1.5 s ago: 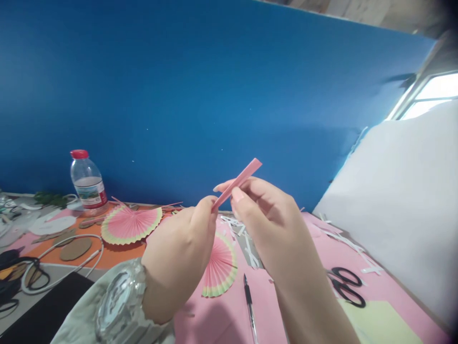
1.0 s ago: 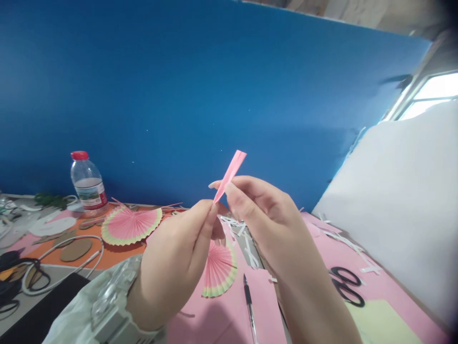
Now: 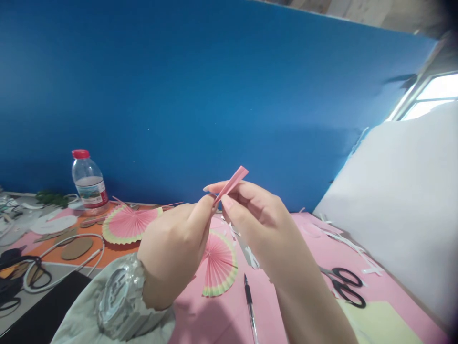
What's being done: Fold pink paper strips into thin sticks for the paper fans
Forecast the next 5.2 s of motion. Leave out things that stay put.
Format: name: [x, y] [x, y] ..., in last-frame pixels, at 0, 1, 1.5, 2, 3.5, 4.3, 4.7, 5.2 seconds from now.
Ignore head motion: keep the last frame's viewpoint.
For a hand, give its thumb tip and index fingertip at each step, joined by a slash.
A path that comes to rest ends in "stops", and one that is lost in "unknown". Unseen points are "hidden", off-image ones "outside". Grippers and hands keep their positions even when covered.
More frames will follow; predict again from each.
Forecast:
folded pink paper strip: [225, 191] [233, 203] [228, 204] [233, 208] [233, 188] [243, 181] [250, 176] [290, 162]
left hand: [203, 209]/[210, 209] [227, 219]/[242, 237] [231, 216]/[240, 251] [233, 221]/[240, 253] [224, 209]/[229, 244] [223, 208]/[228, 243] [224, 209]/[233, 242] [226, 210]/[233, 250]
right hand: [222, 197]/[207, 193] [235, 181]/[237, 204] [230, 179]/[239, 211] [242, 177]/[231, 206] [220, 178]/[224, 210] [236, 177]/[225, 199] [230, 180]/[223, 205] [247, 172]/[237, 200]

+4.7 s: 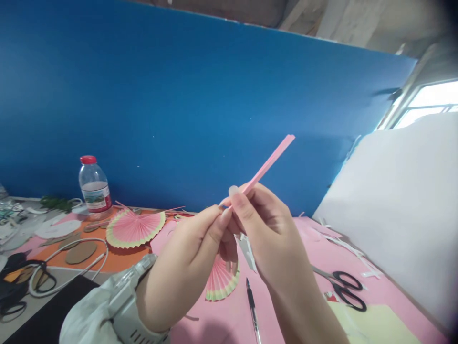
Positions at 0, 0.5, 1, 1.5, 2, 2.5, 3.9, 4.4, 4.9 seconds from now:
folded pink paper strip: [254, 182] [289, 169] [278, 167] [276, 165] [287, 163] [291, 169] [254, 206] [285, 203] [340, 208]
left hand: [231, 211]/[239, 242] [233, 212]/[239, 249] [234, 214]/[240, 251] [231, 213]/[238, 248] [223, 207]/[227, 245] [230, 216]/[234, 254] [252, 231]/[254, 254] [257, 241]/[258, 281] [250, 236]/[243, 269]
right hand: [237, 184]/[230, 207] [252, 178]/[243, 203] [244, 184]/[243, 211] [245, 184]/[243, 211] [227, 191]/[238, 221] [245, 183]/[253, 213] [269, 209]/[277, 218] [279, 188]/[291, 224] [422, 154]/[390, 188]

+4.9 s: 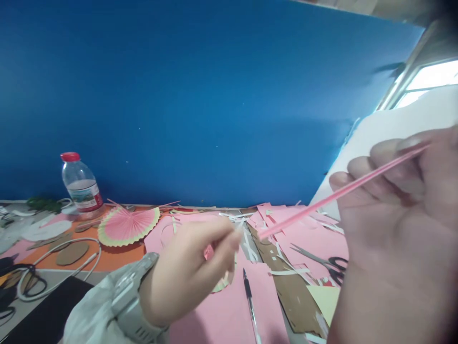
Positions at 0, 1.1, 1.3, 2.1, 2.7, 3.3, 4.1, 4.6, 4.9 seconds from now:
folded pink paper strip: [336, 195] [199, 219] [216, 234] [234, 263] [227, 280] [221, 290] [203, 307] [217, 322] [215, 319]
left hand: [239, 230]/[232, 266] [214, 210]/[207, 224] [230, 215]/[223, 223] [239, 227]/[236, 239] [245, 281]/[237, 290] [215, 261]/[217, 274] [206, 245]/[198, 244] [225, 280]/[225, 290] [217, 276]/[223, 271]
right hand: [435, 125]/[396, 168] [235, 202]/[220, 223] [244, 260]/[233, 281] [235, 286]/[242, 310] [232, 295]/[218, 300] [228, 298]/[225, 321] [244, 279]/[242, 307] stops

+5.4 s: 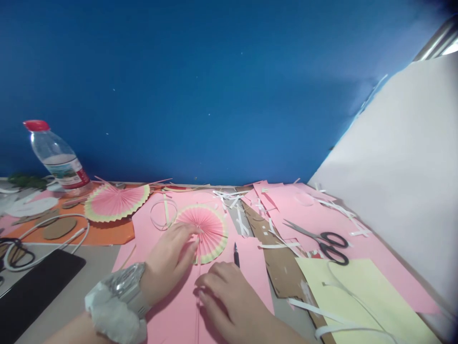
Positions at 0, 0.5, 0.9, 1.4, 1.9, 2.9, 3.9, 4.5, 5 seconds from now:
folded pink paper strip: [198, 287] [200, 286] [201, 286] [202, 286] [202, 288] [201, 290] [202, 292] [207, 322] [207, 322]
white double-sided tape strip: [164, 213] [164, 213] [164, 213] [164, 213] [164, 213] [158, 212] [181, 212] [213, 260] [207, 261]
left hand: [197, 241]/[203, 235] [198, 246]/[206, 248] [197, 245]/[204, 246] [206, 263]/[208, 250] [206, 265]/[209, 254] [162, 234]/[156, 240] [181, 222]/[175, 229] [213, 281]/[222, 283] [213, 277]/[220, 286]
right hand: [206, 292]/[200, 294] [206, 290]/[201, 300] [204, 297]/[202, 306] [204, 299]/[208, 312] [204, 299]/[208, 314] [205, 295]/[204, 307] [207, 293]/[202, 302] [228, 284]/[218, 259] [225, 287]/[216, 268]

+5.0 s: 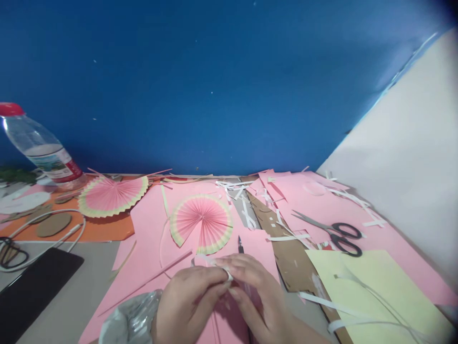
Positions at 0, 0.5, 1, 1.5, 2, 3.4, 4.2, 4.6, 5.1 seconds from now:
white double-sided tape strip: [215, 263] [216, 255] [217, 256] [213, 254] [200, 240] [205, 219] [188, 265] [182, 262] [182, 262]
left hand: [221, 279]/[229, 289] [219, 276]/[229, 279] [217, 279]/[228, 277] [215, 275]/[221, 241] [198, 246]/[211, 233] [196, 239]/[203, 241] [146, 289]/[170, 276] [159, 289]/[168, 283] [159, 287]/[166, 285]
right hand: [235, 289]/[226, 271] [234, 288]/[231, 284] [233, 289]/[232, 280] [244, 281]/[241, 286] [257, 260]/[254, 265] [237, 289]/[260, 262] [225, 265]/[223, 276] [221, 262]/[223, 270] [222, 260]/[227, 268]

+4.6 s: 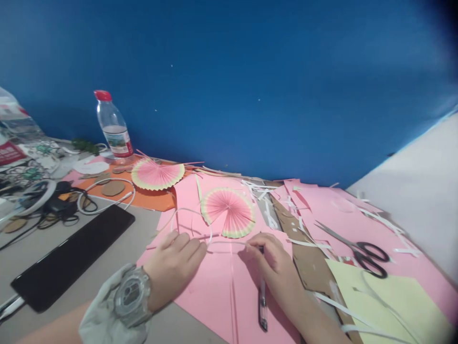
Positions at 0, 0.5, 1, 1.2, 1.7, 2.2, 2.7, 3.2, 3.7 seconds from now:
white double-sided tape strip: [211, 239] [211, 239] [213, 245] [214, 246] [212, 243] [222, 266] [223, 285] [225, 286] [227, 287]
left hand: [199, 251]/[204, 250] [199, 250]/[201, 251] [204, 255]/[203, 257] [203, 255]/[204, 257] [202, 256]/[201, 258] [213, 295]/[212, 302] [212, 328]/[223, 318] [220, 325]/[219, 319] [228, 332]/[222, 321]
right hand: [250, 244]/[249, 252] [250, 243]/[253, 252] [253, 240]/[254, 250] [252, 240]/[256, 251] [253, 238]/[256, 250] [247, 241]/[246, 250] [241, 242]/[235, 244] [240, 243]/[231, 241] [240, 244]/[230, 241]

